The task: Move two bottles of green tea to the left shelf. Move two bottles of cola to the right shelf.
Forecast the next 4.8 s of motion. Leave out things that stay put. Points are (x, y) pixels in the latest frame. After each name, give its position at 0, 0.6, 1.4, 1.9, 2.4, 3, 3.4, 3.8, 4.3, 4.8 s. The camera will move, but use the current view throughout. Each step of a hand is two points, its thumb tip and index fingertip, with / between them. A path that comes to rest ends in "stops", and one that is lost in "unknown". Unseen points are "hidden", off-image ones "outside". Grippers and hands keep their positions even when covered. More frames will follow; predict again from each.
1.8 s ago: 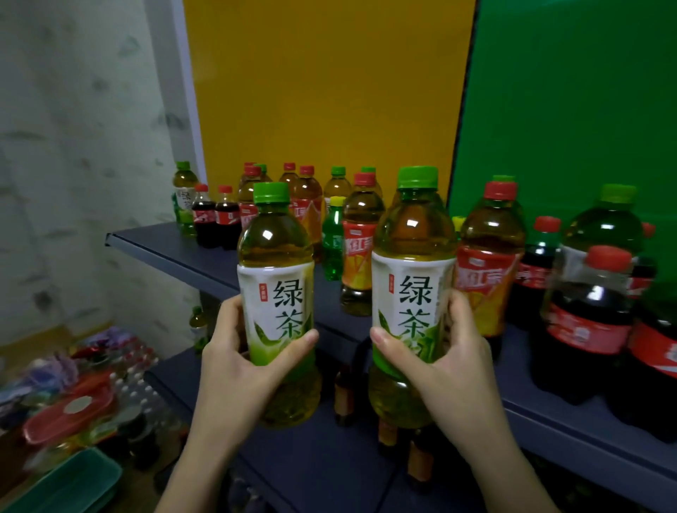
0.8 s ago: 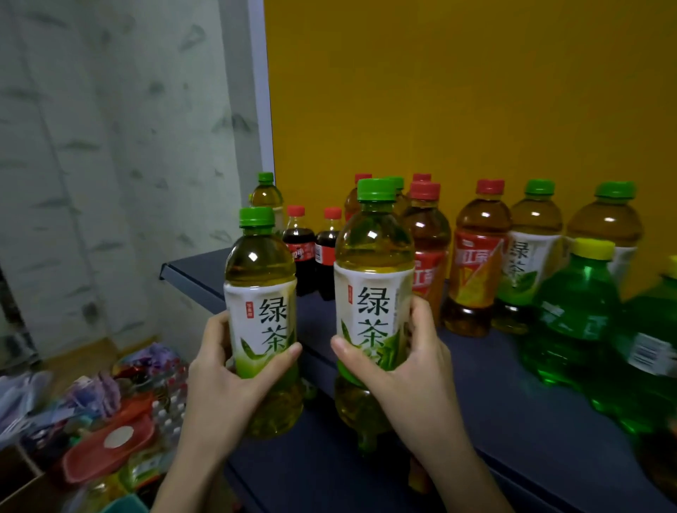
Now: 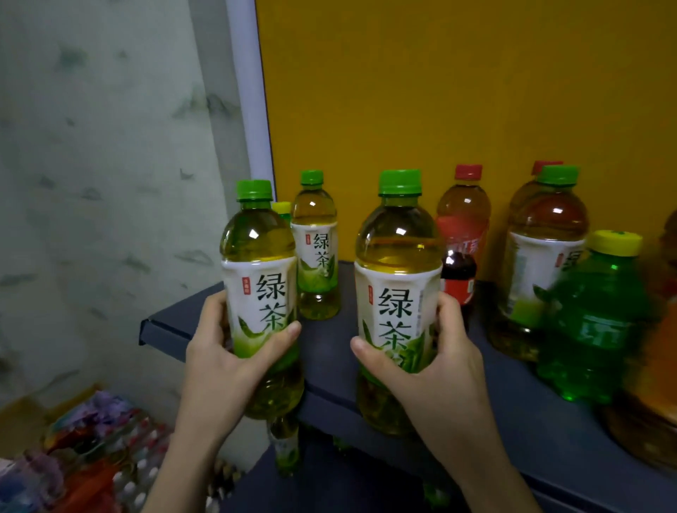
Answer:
green tea bottle: (263, 301) (239, 258) stops
green tea bottle: (397, 304) (324, 270) stops
small cola bottle: (456, 273) (456, 273) (456, 273) (395, 279) (472, 330) hidden hidden hidden hidden hidden
small cola bottle: (446, 285) (446, 285) (446, 285) (453, 290) (654, 415) hidden hidden hidden hidden hidden
left hand: (297, 336)/(265, 297) (244, 283)/(228, 253) (357, 349)/(353, 290) (418, 314)/(369, 263) (513, 399)/(465, 306) unknown
right hand: (352, 352)/(399, 288) (272, 293)/(328, 260) (418, 286)/(471, 253) (416, 313)/(461, 284) (566, 435)/(657, 378) unknown

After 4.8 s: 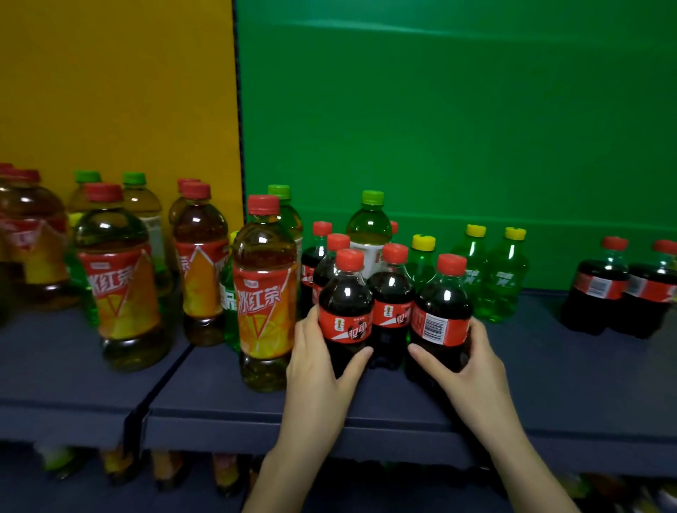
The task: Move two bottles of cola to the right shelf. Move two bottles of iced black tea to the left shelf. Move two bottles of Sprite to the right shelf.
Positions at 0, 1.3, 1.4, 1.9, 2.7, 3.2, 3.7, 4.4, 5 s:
iced black tea bottle: (201, 264) (202, 261) (205, 263) (184, 280) outside outside outside stops
iced black tea bottle: (266, 294) (264, 290) (268, 292) (237, 302) outside outside outside stops
small Sprite bottle: (108, 277) (108, 277) (108, 277) (108, 277) (108, 277) (108, 277) (108, 277) (118, 275) (88, 298)
left hand: (372, 346)/(327, 292) (222, 279)/(180, 236) (224, 281)/(189, 240) (200, 293)/(177, 251) outside outside outside (57, 321)/(34, 267) (40, 296)/(45, 264)
right hand: (407, 350)/(438, 311) (222, 318)/(287, 254) (221, 323)/(287, 266) (186, 338)/(266, 271) outside/(35, 257) outside/(25, 248) (9, 308)/(54, 268) (86, 291)/(139, 249) (43, 320)/(107, 274)

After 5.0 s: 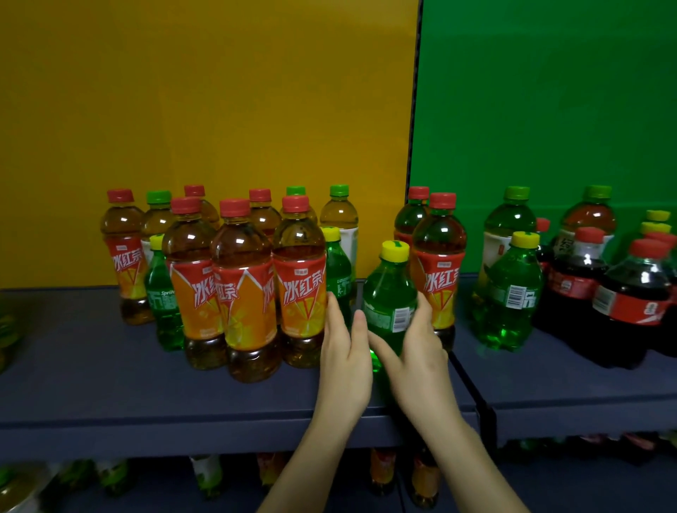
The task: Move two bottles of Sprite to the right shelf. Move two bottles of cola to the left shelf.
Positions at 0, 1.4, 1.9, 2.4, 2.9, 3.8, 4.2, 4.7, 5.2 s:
small Sprite bottle: (336, 277) (365, 296) (480, 355) outside outside outside outside outside outside
small Sprite bottle: (389, 307) (524, 334) outside outside outside outside outside outside outside
left hand: (360, 308)/(328, 278) (403, 294)/(353, 275) (550, 369)/(497, 325) outside outside outside outside outside outside
right hand: (362, 331)/(403, 282) (507, 349)/(509, 300) (650, 433)/(646, 366) outside outside outside outside outside outside

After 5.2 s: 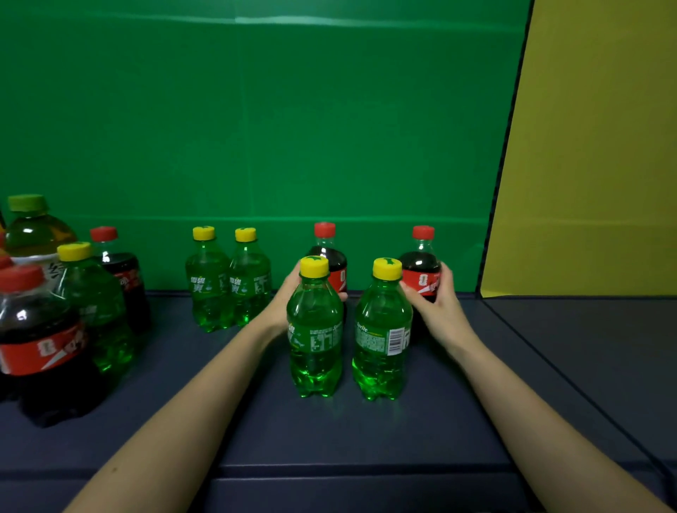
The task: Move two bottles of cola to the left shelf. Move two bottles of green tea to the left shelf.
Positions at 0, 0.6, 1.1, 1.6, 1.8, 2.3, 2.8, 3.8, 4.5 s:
small cola bottle: (328, 270) (199, 225) outside outside outside outside outside outside outside
small cola bottle: (421, 280) (516, 235) (252, 305) outside outside outside stops
green tea bottle: (38, 249) (38, 249) (38, 249) (38, 249) (38, 249) (38, 249) (38, 249) (26, 255) (9, 208)
left hand: (329, 298)/(334, 287) (232, 248)/(211, 217) outside outside outside outside outside outside outside
right hand: (395, 285)/(419, 257) (492, 236)/(515, 205) (197, 342)/(228, 274) outside outside outside outside (29, 267)/(22, 239) (1, 204)/outside

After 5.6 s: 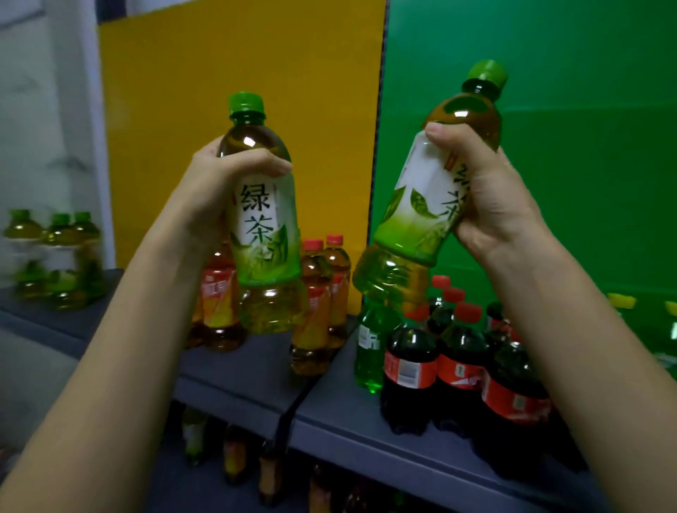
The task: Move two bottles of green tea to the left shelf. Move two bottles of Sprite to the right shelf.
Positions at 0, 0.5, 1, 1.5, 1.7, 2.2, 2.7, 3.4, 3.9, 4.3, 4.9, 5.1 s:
green tea bottle: (261, 215) (26, 292) outside outside outside (35, 259) (49, 259) stops
green tea bottle: (432, 193) (212, 276) (86, 291) (97, 266) (92, 268) (103, 268) stops
small Sprite bottle: hidden hidden hidden (66, 256) (66, 256) (66, 256) (66, 256) (66, 256) (66, 256) (68, 256) (18, 235) outside
small Sprite bottle: hidden hidden hidden (165, 276) (165, 276) (165, 276) (165, 276) (154, 276) (143, 277) (88, 274) (9, 274) (3, 274)
left hand: (287, 172)/(278, 146) (45, 239)/(41, 216) outside outside outside (41, 239)/(37, 222) (45, 234)/(52, 221) (6, 259)/(3, 245) outside (68, 251)/(57, 255) (36, 245)/(31, 234) outside
right hand: (423, 130)/(434, 119) (169, 224)/(212, 206) (45, 253)/(88, 234) (58, 239)/(108, 222) (59, 246)/(93, 228) (75, 250)/(107, 232) (72, 250)/(116, 239) (135, 276)/(147, 246) (105, 271)/(141, 259) (59, 269)/(71, 253) outside/(20, 253) outside/(16, 251)

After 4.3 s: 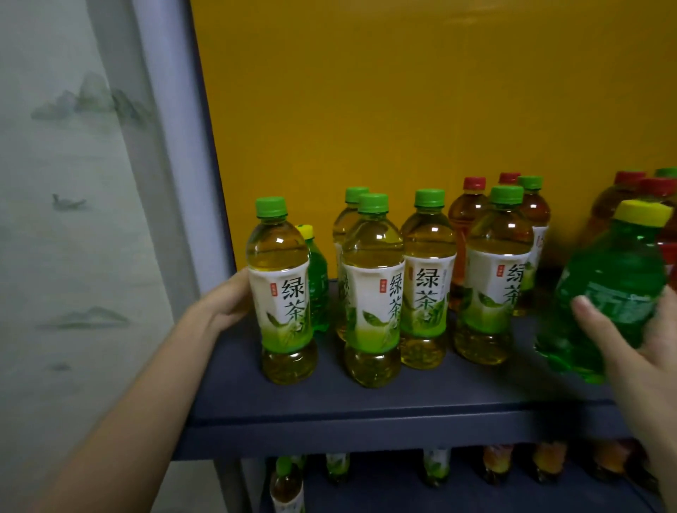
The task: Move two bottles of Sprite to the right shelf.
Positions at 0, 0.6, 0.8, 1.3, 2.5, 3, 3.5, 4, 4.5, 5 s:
small Sprite bottle: (314, 278) (196, 262) (166, 269) (515, 313) outside outside outside outside outside outside
small Sprite bottle: (605, 293) (578, 337) (598, 341) outside outside outside outside outside outside outside
left hand: (274, 271)/(291, 281) (224, 275)/(210, 254) (210, 281)/(188, 258) (587, 388)/(523, 290) outside outside outside outside outside outside
right hand: (579, 299)/(614, 261) (563, 374)/(583, 286) (596, 378)/(609, 283) outside outside outside outside outside outside outside

